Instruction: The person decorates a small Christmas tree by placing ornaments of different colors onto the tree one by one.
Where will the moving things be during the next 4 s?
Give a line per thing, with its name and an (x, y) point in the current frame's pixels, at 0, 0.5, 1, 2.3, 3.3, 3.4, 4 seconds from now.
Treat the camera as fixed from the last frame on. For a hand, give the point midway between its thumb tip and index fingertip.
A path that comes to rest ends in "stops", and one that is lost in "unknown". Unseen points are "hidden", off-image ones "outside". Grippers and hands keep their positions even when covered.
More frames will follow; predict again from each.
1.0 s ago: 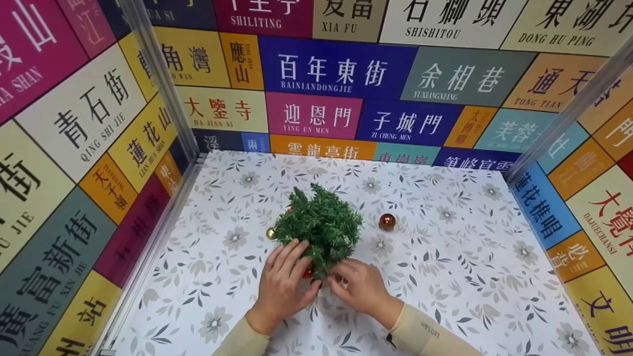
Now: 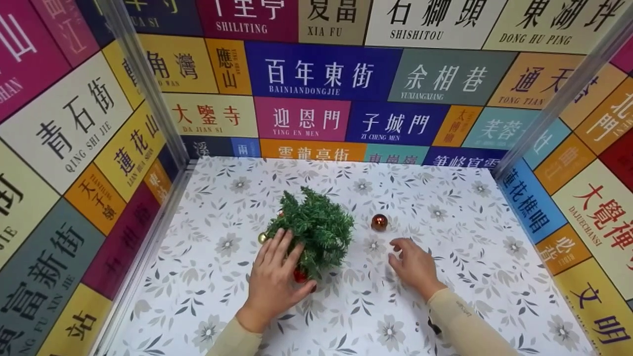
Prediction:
left hand: (316, 258) (315, 258) (314, 259) (303, 259) stops
right hand: (396, 244) (393, 221) (386, 219) (384, 217) (387, 217) (387, 218) (385, 225)

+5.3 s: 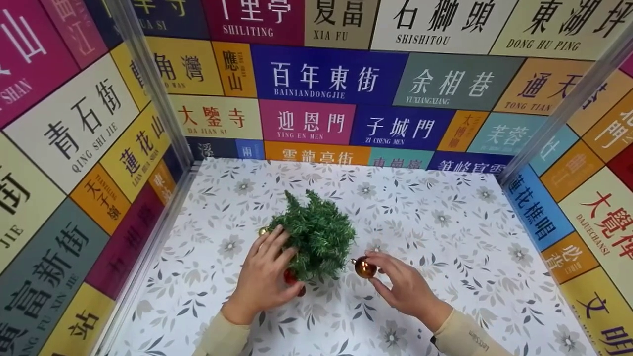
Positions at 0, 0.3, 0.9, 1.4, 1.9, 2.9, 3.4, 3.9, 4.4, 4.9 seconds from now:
shiny copper ball ornament: (366, 267) (360, 270) (350, 272) (345, 274) (341, 274) (317, 281) (317, 280) (319, 275) (324, 264) (323, 262)
left hand: (307, 260) (308, 259) (310, 256) (325, 265) (327, 266) (321, 256) (320, 254) (323, 253) (324, 244) (320, 240)
right hand: (374, 266) (370, 267) (360, 270) (355, 271) (352, 271) (339, 270) (331, 263) (330, 259) (336, 249) (336, 243)

